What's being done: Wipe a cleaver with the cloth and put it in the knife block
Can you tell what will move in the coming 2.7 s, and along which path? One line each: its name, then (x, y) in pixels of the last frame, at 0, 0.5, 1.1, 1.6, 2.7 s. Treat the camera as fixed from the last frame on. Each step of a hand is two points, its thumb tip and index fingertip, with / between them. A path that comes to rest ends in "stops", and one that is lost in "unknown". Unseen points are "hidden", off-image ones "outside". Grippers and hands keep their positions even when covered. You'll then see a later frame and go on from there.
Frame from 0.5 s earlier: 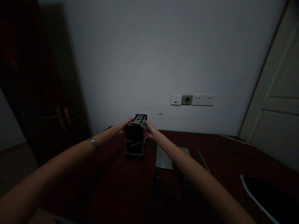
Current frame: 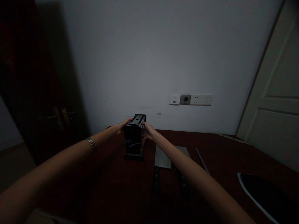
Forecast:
black and white cloth: (268, 198) (268, 198) (282, 204) (271, 191) (126, 186)
left hand: (134, 120)/(136, 126) (135, 114)/(135, 112) (203, 141)/(210, 140) (227, 171)/(225, 157) (126, 186)/(132, 169)

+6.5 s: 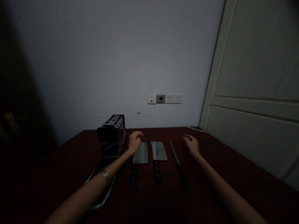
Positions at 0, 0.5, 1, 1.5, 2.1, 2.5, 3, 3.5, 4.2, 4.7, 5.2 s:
black and white cloth: (101, 185) (101, 185) (101, 185) (101, 185) (101, 185) (101, 185) (101, 184) (104, 177) (121, 166) (142, 118) (155, 120)
steel cleaver with black handle: (139, 158) (139, 158) (140, 155) (140, 154) (140, 151) (142, 145) (150, 128) (156, 125) (157, 133) (159, 133) (160, 135)
left hand: (137, 138)/(144, 136) (123, 155)/(128, 161) (96, 168)/(99, 172) (96, 171)/(97, 175) (96, 172)/(98, 176) (99, 171)/(102, 174) (107, 183)/(117, 178) (99, 208)/(110, 175) (121, 144)/(128, 156) (139, 108)/(141, 112) (156, 113)/(157, 119)
right hand: (185, 136)/(183, 134) (139, 161)/(143, 164) (128, 160)/(135, 163) (133, 162)/(135, 162) (134, 158)/(136, 160) (140, 148)/(140, 155) (153, 131)/(151, 139) (161, 129)/(159, 136) (163, 134)/(162, 139) (167, 136)/(167, 140) (167, 136)/(167, 141)

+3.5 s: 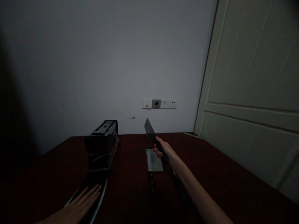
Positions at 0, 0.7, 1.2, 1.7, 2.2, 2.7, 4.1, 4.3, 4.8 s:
black and white cloth: (89, 197) (109, 184) (136, 125) (150, 127) (153, 132) (153, 133) (155, 132) (153, 129) (154, 129)
steel cleaver with black handle: (151, 133) (152, 141) (154, 142) (155, 144) (156, 145) (156, 146) (157, 145) (156, 143) (156, 143)
left hand: outside/(97, 195) (112, 156)/(120, 169) (133, 114)/(135, 118) (152, 120)/(152, 126) (156, 135)/(157, 130) (157, 136)/(155, 128) (158, 137)/(159, 128) (157, 133)/(157, 125) (155, 131)/(156, 123)
right hand: (156, 138)/(155, 145) (159, 142)/(158, 149) (163, 145)/(163, 150) (162, 145)/(163, 151) stops

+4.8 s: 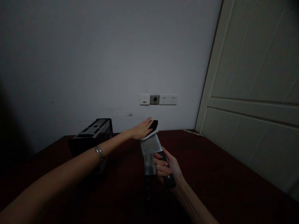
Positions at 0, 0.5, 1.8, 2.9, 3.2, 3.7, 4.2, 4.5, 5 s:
black and white cloth: (150, 129) (151, 136) (146, 122) (129, 173) (126, 177) (120, 180) stops
steel cleaver with black handle: (152, 146) (156, 151) (149, 144) (150, 143) (148, 144) (147, 142) (150, 140) stops
left hand: (153, 130)/(153, 121) (156, 143)/(158, 131) (145, 119)/(148, 116) (129, 160)/(131, 165) (127, 163)/(130, 159) (141, 154)/(141, 166) (144, 153)/(146, 167) (145, 156)/(147, 170) (145, 156)/(155, 164)
right hand: (161, 147)/(161, 158) (162, 147)/(161, 158) (159, 148)/(159, 160) (158, 147)/(158, 160) (157, 147)/(156, 161) (154, 148)/(151, 161) (152, 149)/(149, 160) (150, 149)/(148, 160) (149, 152)/(144, 160)

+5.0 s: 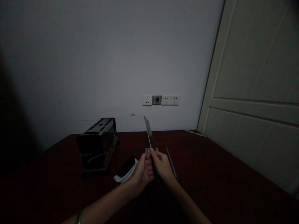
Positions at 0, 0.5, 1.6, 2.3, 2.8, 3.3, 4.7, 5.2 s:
black and white cloth: (127, 170) (127, 170) (127, 170) (123, 171) (124, 173) hidden (151, 113) (136, 125)
steel cleaver with black handle: (150, 138) (151, 137) (137, 127) (138, 129) (138, 129) (138, 131) (140, 141) (138, 141)
left hand: (148, 153)/(157, 161) (150, 150)/(160, 151) (130, 134)/(137, 145) (130, 134)/(135, 145) (130, 136)/(134, 146) (130, 138)/(134, 148) (131, 148)/(136, 160) (130, 147)/(134, 159)
right hand: (151, 149)/(147, 157) (150, 150)/(145, 155) (141, 164)/(139, 162) (134, 168)/(128, 166) (134, 168)/(129, 168) unknown

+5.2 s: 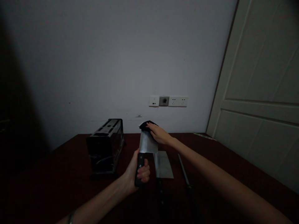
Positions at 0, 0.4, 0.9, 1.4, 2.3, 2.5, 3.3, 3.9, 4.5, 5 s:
black and white cloth: (149, 127) (156, 115) (148, 126) (144, 142) (146, 131) (149, 126) (142, 143) (161, 129) (174, 129) (166, 129)
steel cleaver with black handle: (148, 144) (150, 144) (149, 144) (147, 144) (148, 144) (150, 145) (148, 140) (144, 137) (147, 139) (150, 137)
left hand: (139, 150)/(145, 164) (141, 152)/(147, 166) (140, 151)/(145, 166) (140, 152)/(144, 165) (140, 151)/(142, 165) (141, 152)/(143, 168) (139, 151)/(142, 165) (136, 144)/(140, 157) (147, 153)/(142, 162) (153, 160)/(144, 170)
right hand: (151, 132)/(145, 128) (160, 115)/(155, 113) (147, 131)/(143, 127) (146, 148)/(140, 142) (149, 136)/(142, 133) (151, 129)/(144, 127) (148, 151)/(139, 146) (163, 124)/(160, 124) (173, 123)/(172, 123) (165, 132)/(164, 128)

